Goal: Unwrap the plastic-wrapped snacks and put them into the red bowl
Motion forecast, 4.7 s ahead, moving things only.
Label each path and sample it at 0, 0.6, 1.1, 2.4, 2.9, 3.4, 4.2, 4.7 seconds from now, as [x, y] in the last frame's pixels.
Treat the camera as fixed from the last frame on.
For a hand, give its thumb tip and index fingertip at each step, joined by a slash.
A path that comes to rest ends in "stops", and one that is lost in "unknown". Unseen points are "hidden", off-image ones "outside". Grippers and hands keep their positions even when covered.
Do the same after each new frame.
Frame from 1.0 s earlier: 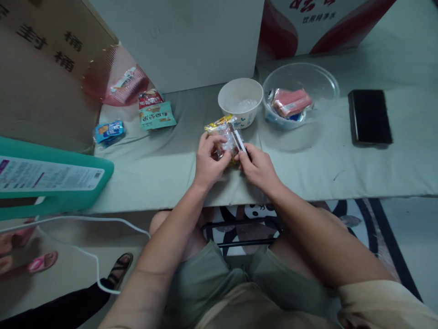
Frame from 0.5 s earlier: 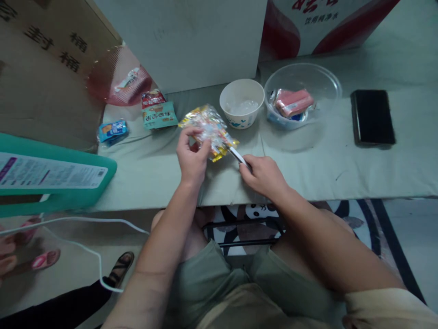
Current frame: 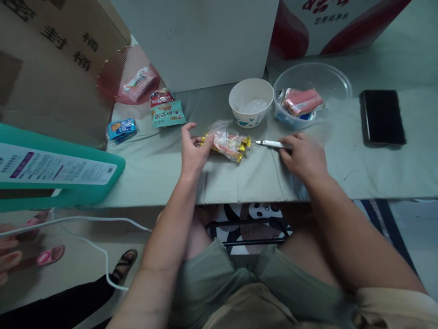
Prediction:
bunch of yellow snack sticks: [224, 144] [238, 152] [239, 162] [232, 162] [231, 176] [236, 175] [310, 82] [314, 82]
clear plastic wrap: [223, 139] [224, 148] [222, 163] [226, 171] [218, 165] [221, 161] [231, 168] [217, 178]
white utility knife: [275, 144] [299, 141] stops
left hand: [213, 136]/[195, 125] [203, 142]/[194, 143] [182, 161]/[183, 154] [215, 148]/[211, 158] [189, 129]/[191, 141] [187, 128]/[191, 139] [204, 126]/[204, 137] [183, 127]/[189, 143]
right hand: [283, 149]/[279, 145] [260, 158]/[253, 160] [283, 166]/[271, 154] [239, 177]/[229, 153] [241, 180]/[232, 164] [246, 180]/[236, 167] [290, 106]/[305, 88] [246, 164]/[250, 138]

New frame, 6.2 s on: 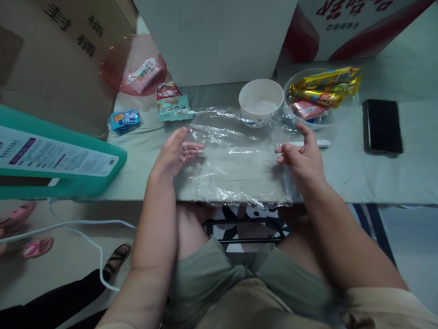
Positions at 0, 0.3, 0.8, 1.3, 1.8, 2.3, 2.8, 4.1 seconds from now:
clear plastic wrap: [236, 157] [239, 149] [235, 153] [239, 168] [239, 195] [242, 160] [249, 153] [251, 153]
left hand: [190, 126]/[192, 131] [201, 149]/[176, 116] [192, 143]/[190, 142] [193, 133]/[187, 144] [229, 161]/[216, 169] [195, 120]/[219, 137] [231, 154]/[218, 124] [230, 146]/[228, 145]
right hand: [279, 143]/[292, 127] [293, 135]/[309, 138] [281, 154]/[279, 150] [284, 155]/[285, 146] [235, 194]/[226, 180] [246, 157]/[263, 164] [265, 146]/[279, 125] [272, 148]/[274, 145]

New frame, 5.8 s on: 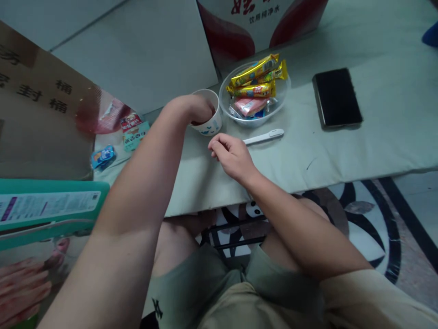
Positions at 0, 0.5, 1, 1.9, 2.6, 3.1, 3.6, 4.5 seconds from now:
white utility knife: [263, 137] [263, 137] [263, 137] [263, 137] [263, 137] [263, 137] [263, 137] [233, 163]
teal and yellow snack packets: [136, 136] [140, 136] [152, 154] [210, 160] [210, 161] [212, 158] [205, 156] [210, 166]
clear plastic wrap: hidden hidden [154, 158] [213, 164] [213, 164] [214, 163] [207, 159] [210, 169]
left hand: [214, 124]/[213, 123] [157, 144]/[136, 138] [159, 157]/[149, 156] [206, 160]/[213, 155] [207, 161]/[214, 156] [208, 162]/[215, 156] [195, 157]/[192, 140] [209, 173]/[207, 156]
right hand: [211, 142]/[209, 152] [200, 157]/[200, 166] [193, 161]/[196, 168] unknown

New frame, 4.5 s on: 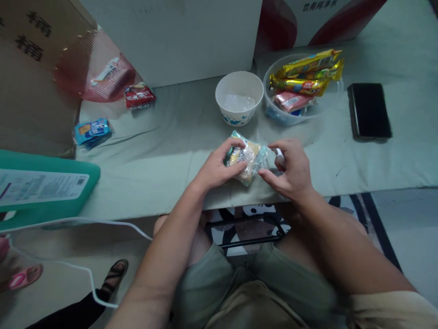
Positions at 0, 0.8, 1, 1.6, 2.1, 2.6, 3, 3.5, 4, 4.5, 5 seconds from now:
white utility knife: [279, 158] [271, 159] [280, 147] [264, 152] [289, 165] [313, 156] stops
teal and yellow snack packets: [246, 158] [249, 139] [240, 140] [251, 146] [237, 147] [250, 154] [250, 165] [259, 160] [259, 160] [257, 160] [264, 158]
clear plastic wrap: [248, 162] [247, 142] [242, 140] [249, 148] [237, 147] [241, 154] [239, 166] [252, 155] [247, 178] [245, 182] [241, 180]
left hand: [248, 166]/[244, 147] [253, 154]/[233, 120] [245, 145]/[221, 120] [250, 153]/[236, 139] [231, 149]/[221, 143] [221, 157]/[219, 143] [225, 163]/[225, 158] [207, 157]/[207, 160] [221, 180]/[217, 191] [228, 159]/[218, 160] [221, 157]/[205, 155]
right hand: [259, 166]/[267, 148] [269, 167]/[264, 146] [274, 157]/[267, 145] [268, 163]/[264, 172] [295, 171]/[288, 172] [279, 164]/[266, 137] [270, 163]/[254, 157] [321, 152]/[310, 141] [271, 184]/[264, 186] [266, 176]/[259, 161] [259, 174]/[255, 142]

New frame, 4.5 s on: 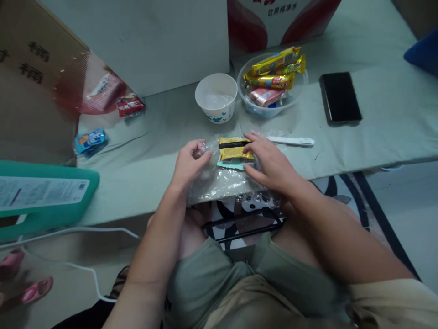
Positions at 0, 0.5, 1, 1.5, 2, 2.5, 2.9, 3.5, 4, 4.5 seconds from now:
teal and yellow snack packets: [235, 152] [242, 149] [263, 137] [282, 85] [282, 89] stops
clear plastic wrap: [229, 174] [223, 171] [225, 168] [234, 168] [232, 167] [207, 153] [217, 160] [220, 167] [219, 172] [218, 182]
left hand: [211, 154]/[202, 156] [201, 151]/[189, 151] [195, 148]/[188, 154] [200, 148]/[192, 151] [199, 149]/[190, 145] [176, 148]/[147, 120] [183, 144]/[175, 136] [171, 161]/[169, 156] [153, 151]/[152, 156] [199, 151]/[192, 153]
right hand: [247, 166]/[240, 153] [240, 165]/[233, 136] [263, 144]/[267, 127] [283, 93]/[277, 68] [280, 119]/[279, 85] [250, 139]/[263, 122] [250, 148]/[246, 138] [271, 142]/[266, 138] [284, 131]/[285, 133] [232, 168]/[228, 135]

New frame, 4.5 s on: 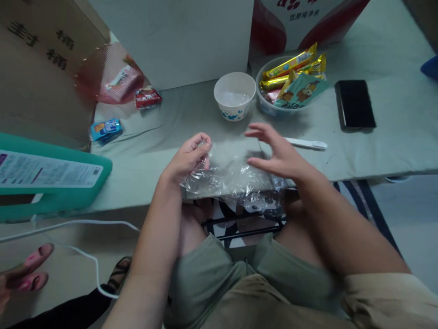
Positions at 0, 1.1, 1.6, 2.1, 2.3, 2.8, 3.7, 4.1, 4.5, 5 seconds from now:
clear plastic wrap: [231, 175] [235, 134] [235, 154] [236, 144] [238, 137] [239, 158] [239, 142] [203, 90] [226, 92] [245, 93]
left hand: [216, 144]/[207, 146] [218, 151]/[211, 134] [220, 160]/[218, 161] [219, 131]/[215, 134] [230, 141]/[227, 142] [219, 145]/[217, 156] [232, 144]/[230, 138] [206, 101]/[199, 102] [236, 105]/[235, 98] [238, 101]/[240, 105]
right hand: [247, 163]/[245, 131] [251, 149]/[264, 119] [253, 157]/[254, 158] [246, 146]/[252, 147] [246, 143]/[250, 145] [260, 147]/[254, 152] [250, 139]/[250, 140] [251, 128]/[249, 133] [250, 117]/[250, 124] [243, 126]/[243, 133]

